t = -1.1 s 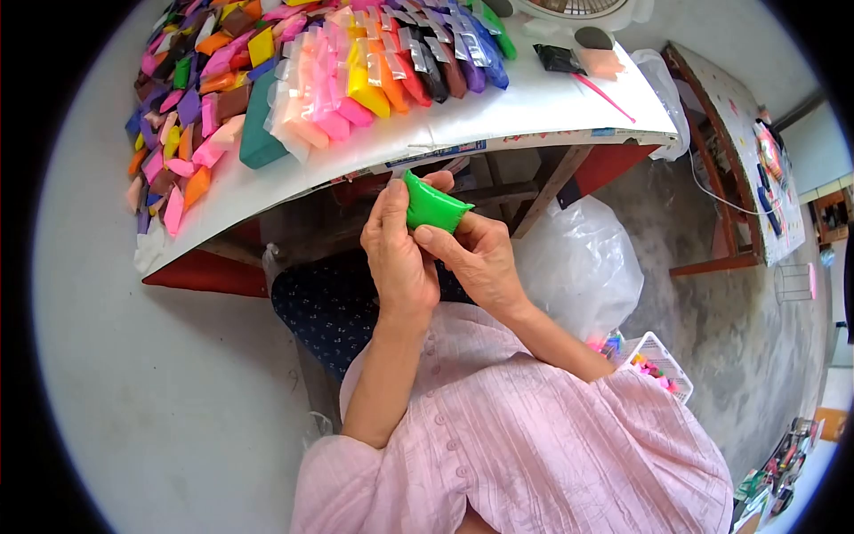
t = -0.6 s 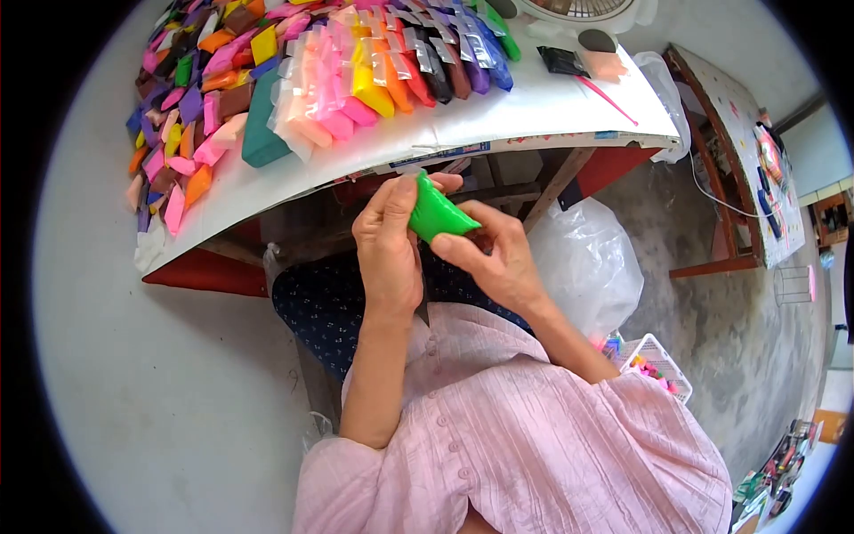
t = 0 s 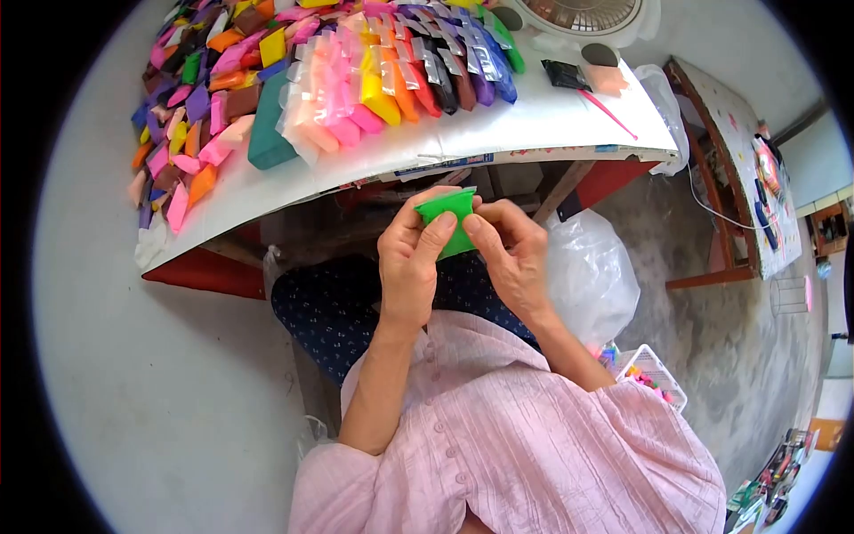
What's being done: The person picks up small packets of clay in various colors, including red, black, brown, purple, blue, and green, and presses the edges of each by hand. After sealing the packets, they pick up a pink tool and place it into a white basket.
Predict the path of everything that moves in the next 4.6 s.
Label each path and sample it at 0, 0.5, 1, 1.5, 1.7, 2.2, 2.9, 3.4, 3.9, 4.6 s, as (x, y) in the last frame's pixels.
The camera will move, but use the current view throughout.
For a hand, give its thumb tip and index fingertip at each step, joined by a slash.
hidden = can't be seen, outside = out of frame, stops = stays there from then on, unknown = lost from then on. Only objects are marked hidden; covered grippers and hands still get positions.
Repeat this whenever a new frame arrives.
green clay packet: (450, 220) (462, 226) (467, 240) (463, 234) (470, 227) (487, 226) (469, 213) (475, 212) (502, 202) (526, 71)
left hand: (450, 213)/(459, 191) (459, 224)/(472, 193) (453, 220)/(464, 211) (449, 218)/(463, 217) (442, 216)/(463, 211) (468, 254)/(463, 243) (453, 238)/(451, 235) (462, 244)/(462, 246) (475, 236)/(478, 222) (459, 157)/(465, 138)
right hand: (467, 221)/(470, 226) (468, 224)/(474, 210) (489, 217)/(490, 235) (484, 215)/(484, 226) (482, 208)/(480, 213) (501, 194)/(504, 212) (488, 245)/(505, 247) (497, 243)/(514, 257) (517, 214)/(501, 209) (528, 89)/(542, 79)

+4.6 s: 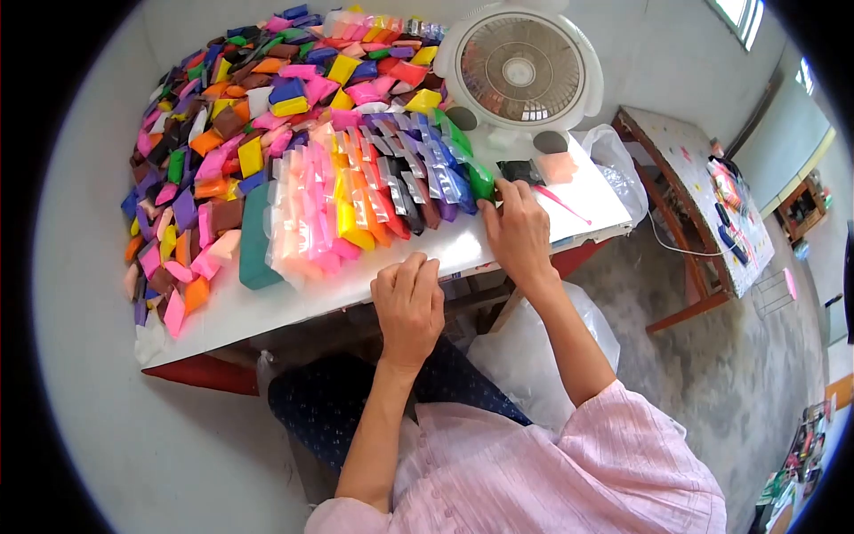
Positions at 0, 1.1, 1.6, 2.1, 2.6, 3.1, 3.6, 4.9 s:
pink plastic tool: (562, 204) (562, 204) (562, 204) (562, 204) (555, 209) (562, 219) (604, 259) hidden
right hand: (485, 202)/(497, 189) (486, 202)/(487, 168) (525, 191)/(527, 171) (522, 179)/(527, 160) (573, 216)/(576, 217) (581, 245)/(578, 237) (608, 277)/(604, 279) (611, 225)/(607, 234)

